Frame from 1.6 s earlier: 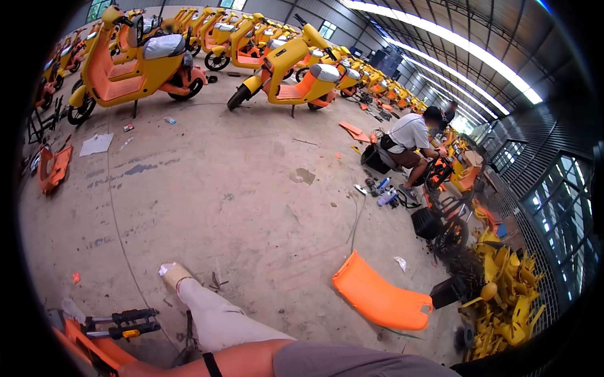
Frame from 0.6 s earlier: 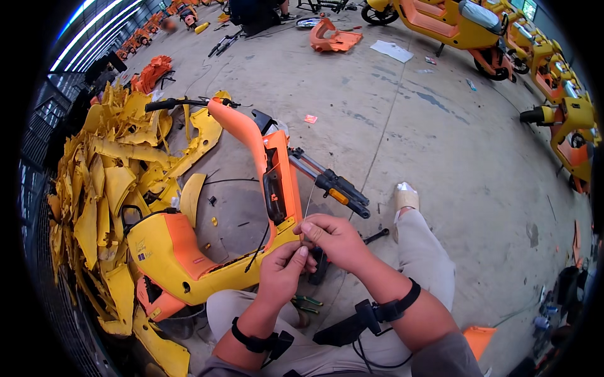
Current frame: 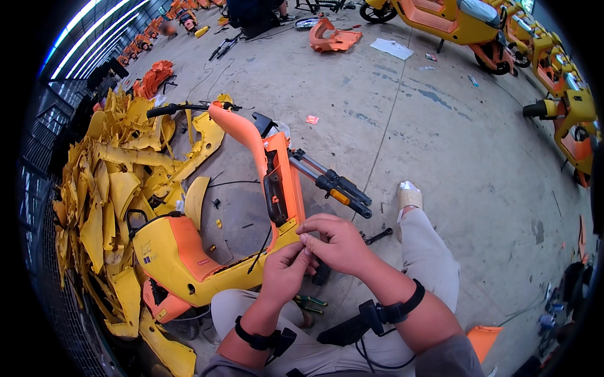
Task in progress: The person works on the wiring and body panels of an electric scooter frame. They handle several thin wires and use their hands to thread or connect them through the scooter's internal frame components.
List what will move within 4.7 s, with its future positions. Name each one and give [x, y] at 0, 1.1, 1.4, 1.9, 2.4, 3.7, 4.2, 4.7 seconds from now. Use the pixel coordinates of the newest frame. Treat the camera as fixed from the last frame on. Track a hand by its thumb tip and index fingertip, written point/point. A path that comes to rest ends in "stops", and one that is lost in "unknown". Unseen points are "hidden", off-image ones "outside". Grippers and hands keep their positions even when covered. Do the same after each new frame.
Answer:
thin silver metal wire: [304, 236] [295, 238] [296, 238] [298, 249] [298, 262] [296, 257] [311, 223] [296, 258]
left hand: [308, 248]/[316, 247] [300, 246]/[303, 242] [299, 248]/[304, 242] [305, 254]/[311, 251] [308, 268]/[309, 261] [300, 259]/[300, 255] [302, 256]/[303, 247] [303, 260]/[301, 255]
right hand: [306, 238]/[303, 232] [304, 242]/[301, 236] [304, 241]/[300, 236] [304, 247]/[298, 245] [310, 264]/[298, 264] [307, 265]/[302, 258] [305, 257]/[297, 259] [307, 262]/[303, 259]

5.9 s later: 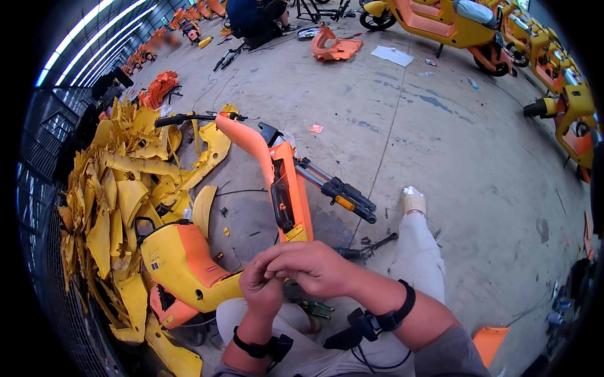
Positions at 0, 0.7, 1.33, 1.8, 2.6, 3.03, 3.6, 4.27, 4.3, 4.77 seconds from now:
thin silver metal wire: [267, 271] [327, 241] [310, 237] [313, 230] [309, 234] [298, 235] [305, 245] [302, 240] [303, 241] [313, 234]
left hand: [284, 267]/[275, 255] [324, 252]/[324, 248] [314, 261]/[321, 255] [310, 258]/[316, 252] [310, 261]/[318, 254] [302, 255]/[308, 251] [293, 253]/[297, 245] [305, 261]/[309, 252] [305, 260]/[309, 253] [307, 262]/[313, 256]
right hand: [285, 272]/[270, 272] [326, 250]/[331, 248] [333, 239]/[320, 227] [333, 240]/[323, 233] [315, 252]/[311, 243] [331, 246]/[317, 235] [326, 259]/[322, 252] stops

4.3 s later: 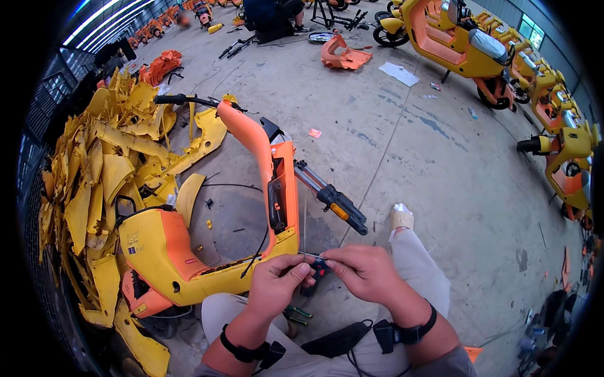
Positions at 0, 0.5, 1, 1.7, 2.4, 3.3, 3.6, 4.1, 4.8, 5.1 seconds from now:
thin silver metal wire: [306, 245] [317, 239] [316, 245] [308, 239] [305, 247] [312, 239] [290, 244] [281, 241] [272, 244] [270, 244]
left hand: [305, 265]/[309, 258] [306, 268]/[313, 261] [303, 264]/[309, 254] [303, 267]/[304, 263] [308, 266]/[309, 256] [302, 264]/[308, 259] [288, 257]/[295, 252] [282, 251]/[288, 246] [272, 250]/[276, 247] [268, 248]/[272, 246]
right hand: [332, 266]/[327, 258] [328, 267]/[324, 259] [318, 267]/[314, 260] [310, 260]/[310, 253] [312, 255]/[311, 252] [316, 256]/[313, 252] [319, 255]/[318, 251] [315, 260]/[314, 257] [309, 266]/[310, 263] [306, 268]/[307, 265]

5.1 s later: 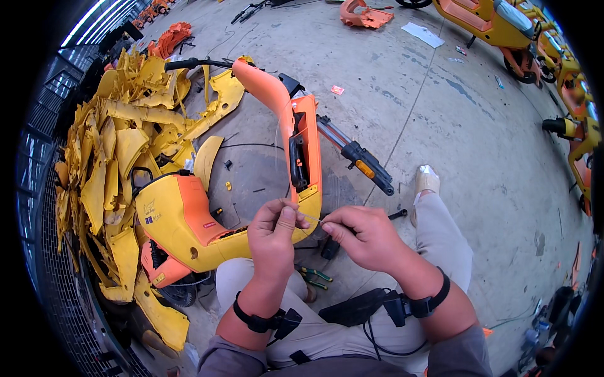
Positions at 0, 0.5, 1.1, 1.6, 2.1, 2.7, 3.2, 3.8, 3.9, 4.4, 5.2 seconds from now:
thin silver metal wire: [291, 202] [288, 201] [305, 191] [326, 203] [313, 213] [314, 213] [316, 212] [321, 208] [320, 212] [313, 213] [305, 214]
left hand: [288, 207]/[293, 204] [259, 197]/[267, 194] [301, 210]/[308, 207] [314, 219]/[317, 216] [320, 222]/[321, 220] [323, 226]/[323, 221] [324, 223]/[324, 219] [314, 218]/[316, 217] [316, 221]/[320, 220] [315, 219]/[319, 218] [312, 216]/[317, 213]
right hand: [330, 229]/[332, 226] [364, 216]/[361, 211] [340, 205]/[336, 197] [332, 217]/[330, 213] [329, 221]/[333, 220] [331, 219]/[334, 221] [330, 216]/[332, 217] [329, 218]/[334, 218] [330, 220]/[334, 218] [332, 223]/[335, 222] [334, 224]/[333, 219]

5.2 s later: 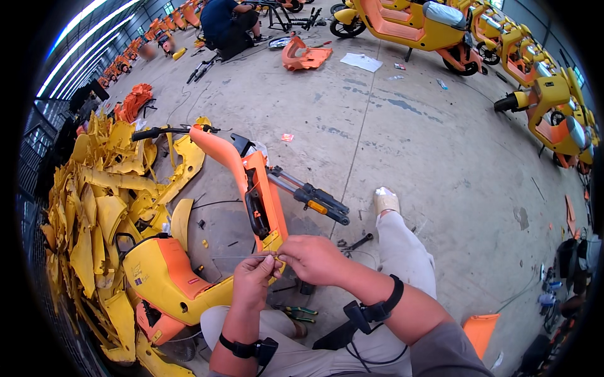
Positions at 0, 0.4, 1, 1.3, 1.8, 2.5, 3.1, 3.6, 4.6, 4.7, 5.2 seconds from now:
thin silver metal wire: [262, 255] [262, 243] [260, 233] [256, 229] [250, 186] [273, 251] [296, 231] [300, 229] stops
left hand: [269, 257]/[274, 254] [232, 248]/[235, 245] [170, 269]/[172, 265] [164, 274]/[166, 270] [176, 250]/[179, 245] [255, 258]/[257, 255] [277, 263]/[278, 257] [278, 265]/[278, 259] [282, 267]/[281, 262] stops
right hand: [286, 259]/[285, 256] [302, 248]/[298, 242] [386, 199]/[384, 195] [396, 197]/[391, 191] [346, 208]/[328, 197] [358, 194]/[351, 177] [321, 215]/[322, 208] [328, 207]/[329, 199] stops

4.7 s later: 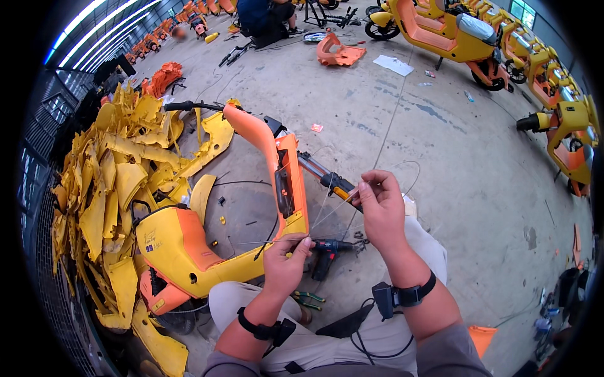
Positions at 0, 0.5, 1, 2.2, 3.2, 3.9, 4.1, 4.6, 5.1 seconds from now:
thin silver metal wire: [335, 205] [333, 207] [333, 207] [325, 226] [339, 216] [338, 211] [339, 209] [341, 207] [342, 205]
left hand: [308, 242]/[306, 238] [308, 241]/[308, 238] [310, 244]/[310, 239] [311, 245]/[312, 240] [312, 243]/[319, 242] [314, 249]/[319, 249] stops
right hand: [362, 185]/[363, 177] [362, 186]/[363, 179] [362, 185]/[362, 178] [330, 222]/[325, 214] [328, 238]/[322, 228] [326, 240]/[319, 230] [327, 240]/[320, 230] [326, 240]/[320, 230] [326, 234]/[321, 226]

